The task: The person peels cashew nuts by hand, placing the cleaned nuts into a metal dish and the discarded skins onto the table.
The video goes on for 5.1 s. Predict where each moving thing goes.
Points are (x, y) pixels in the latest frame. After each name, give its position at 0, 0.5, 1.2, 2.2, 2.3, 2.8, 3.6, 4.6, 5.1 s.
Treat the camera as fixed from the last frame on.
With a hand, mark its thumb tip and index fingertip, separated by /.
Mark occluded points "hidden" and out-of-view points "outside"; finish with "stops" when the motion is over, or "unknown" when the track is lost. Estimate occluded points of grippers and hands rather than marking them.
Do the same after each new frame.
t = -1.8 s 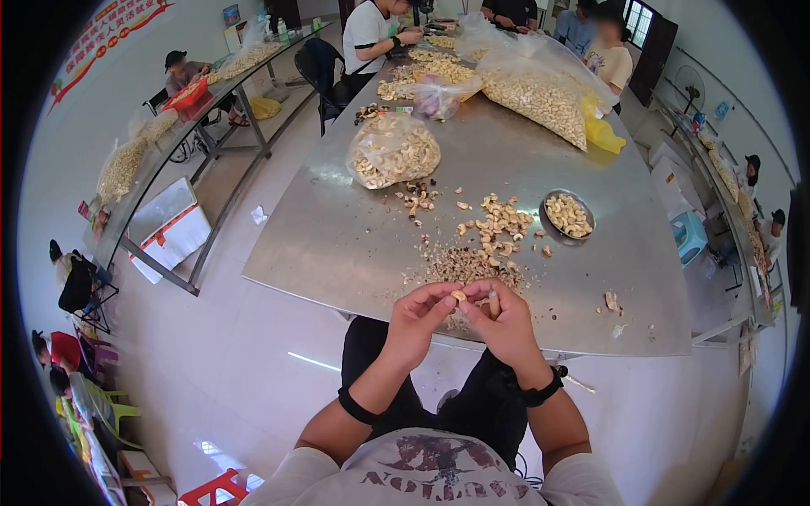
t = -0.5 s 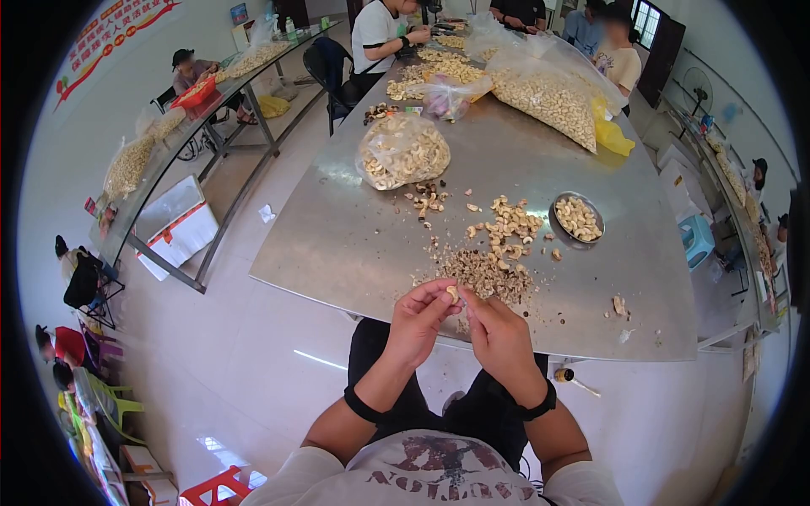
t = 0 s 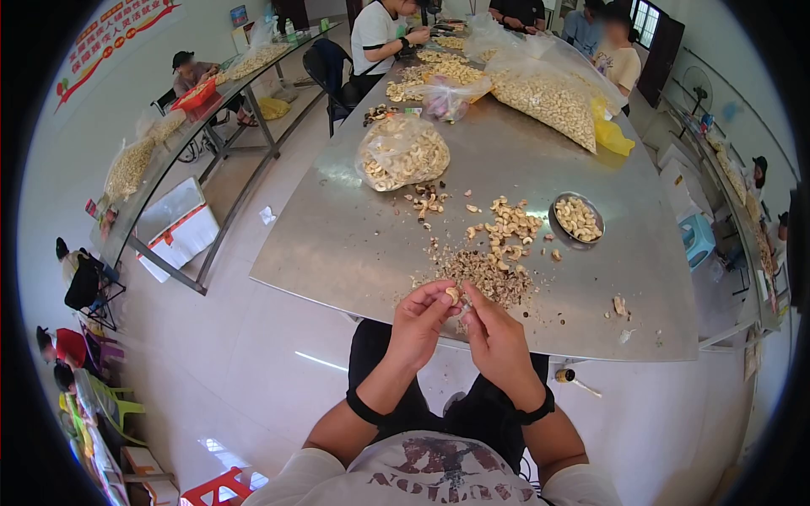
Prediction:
small peeling knife: (466, 305) (464, 309) (462, 313) (490, 296) (491, 295) (518, 256) (547, 211) (497, 301) (483, 300)
cashew nut: (452, 295) (454, 296) (452, 296) (466, 296) (467, 295) (586, 213) hidden hidden hidden
left hand: (446, 299)/(451, 284) (448, 300)/(454, 285) (448, 299)/(453, 286) (462, 308)/(453, 271) (461, 308)/(456, 276) (435, 291)/(439, 277) (439, 295)/(442, 277) (460, 304)/(462, 284) (449, 301)/(451, 288)
right hand: (471, 318)/(469, 284) (469, 320)/(466, 289) (472, 322)/(463, 292) (474, 297)/(469, 293) (476, 296)/(469, 297) (584, 213)/(587, 211) (537, 222)/(538, 215) (474, 309)/(471, 287) (475, 318)/(482, 274)

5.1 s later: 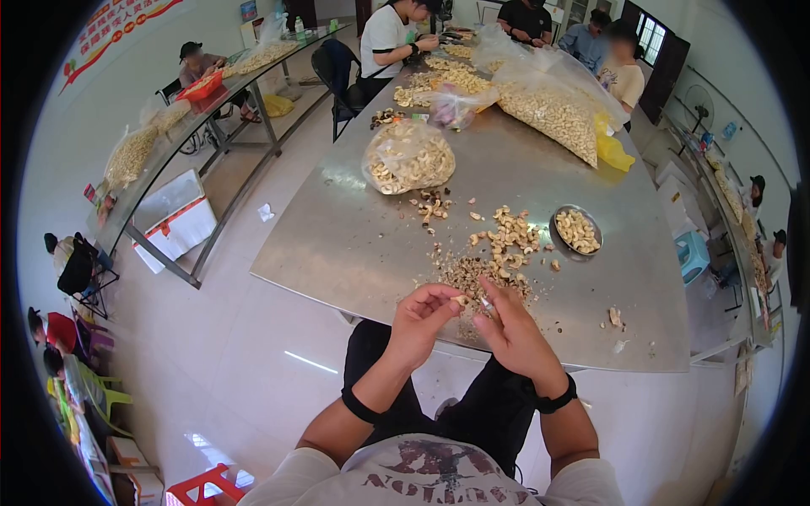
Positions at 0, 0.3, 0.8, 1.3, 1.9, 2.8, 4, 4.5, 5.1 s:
small peeling knife: (487, 305) (479, 309) (468, 310) (466, 313) (466, 313) (461, 311) (476, 298) (460, 304) (458, 308)
left hand: (454, 305)/(456, 293) (451, 305)/(453, 290) (452, 308)/(452, 294) (452, 307)/(452, 295) (454, 310)/(453, 297) (441, 305)/(445, 297) (434, 298)/(439, 296) (437, 299)/(445, 297) (440, 304)/(443, 294)
right hand: (479, 322)/(487, 280) (483, 326)/(480, 288) (470, 323)/(466, 289) (469, 321)/(463, 290) (469, 322)/(463, 291) (464, 318)/(459, 286) (475, 302)/(478, 271) (464, 311)/(456, 280) (462, 317)/(456, 282)

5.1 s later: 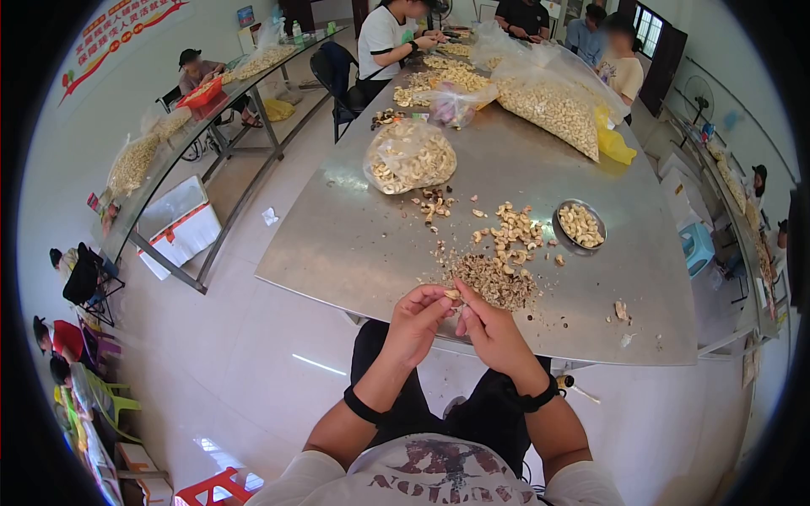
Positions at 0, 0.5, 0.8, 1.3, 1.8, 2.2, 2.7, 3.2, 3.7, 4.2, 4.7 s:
small peeling knife: (462, 305) (474, 302) (466, 303) (463, 307) (466, 308) (465, 311) (467, 306) (479, 296) (465, 300) (464, 307) (463, 308)
left hand: (444, 301)/(446, 291) (440, 301)/(448, 293) (443, 304)/(453, 293) (445, 304)/(456, 296) (448, 308)/(459, 298) (450, 308)/(460, 299) (451, 306)/(461, 298) (446, 293)/(452, 289) stops
right hand: (466, 314)/(459, 280) (476, 314)/(470, 275) (471, 319)/(461, 276) (471, 318)/(457, 283) (472, 319)/(458, 285) (472, 318)/(458, 286) (474, 312)/(460, 284) (472, 299)/(464, 277) (466, 310)/(461, 277) (465, 319)/(461, 284) (464, 318)/(459, 285)

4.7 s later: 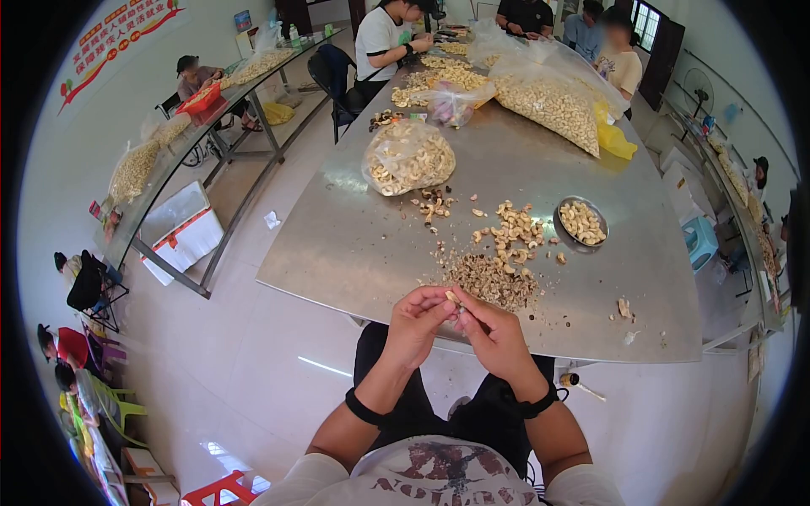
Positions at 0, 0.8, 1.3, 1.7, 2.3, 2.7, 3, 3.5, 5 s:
small peeling knife: (462, 309) (462, 307) (462, 305) (468, 306) (462, 307) (465, 306) (472, 300) (479, 300) hidden
right hand: (464, 319)/(458, 286) (465, 313)/(459, 285) (465, 311)/(458, 284) (466, 316)/(463, 284) (464, 319)/(458, 286) (469, 312)/(462, 284) (476, 306)/(469, 278) (464, 301)/(463, 284) (521, 235)/(516, 227)

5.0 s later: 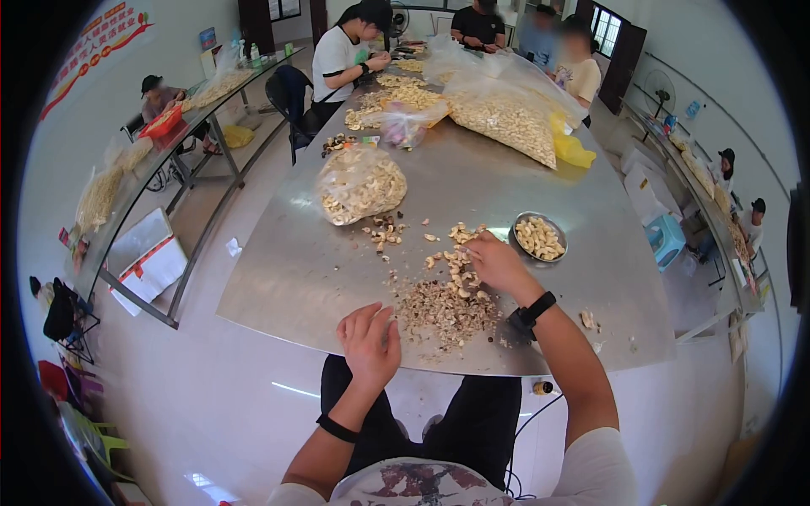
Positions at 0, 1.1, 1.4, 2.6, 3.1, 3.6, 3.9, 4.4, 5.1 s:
small peeling knife: hidden (451, 324) (448, 331) (423, 342) (420, 343) (424, 338) stops
cashew nut: hidden (420, 320) (419, 327) (413, 332) (413, 334) (411, 332) stops
left hand: (392, 326)/(390, 312) (419, 339)/(415, 309) (417, 348)/(416, 318) (406, 345)/(406, 327) (406, 345)/(408, 330) (402, 341)/(406, 329) stops
right hand: (474, 257)/(468, 250) (425, 329)/(424, 321) (421, 337)/(424, 333) (428, 354)/(420, 318) (429, 354)/(420, 323) (429, 348)/(422, 315) stops

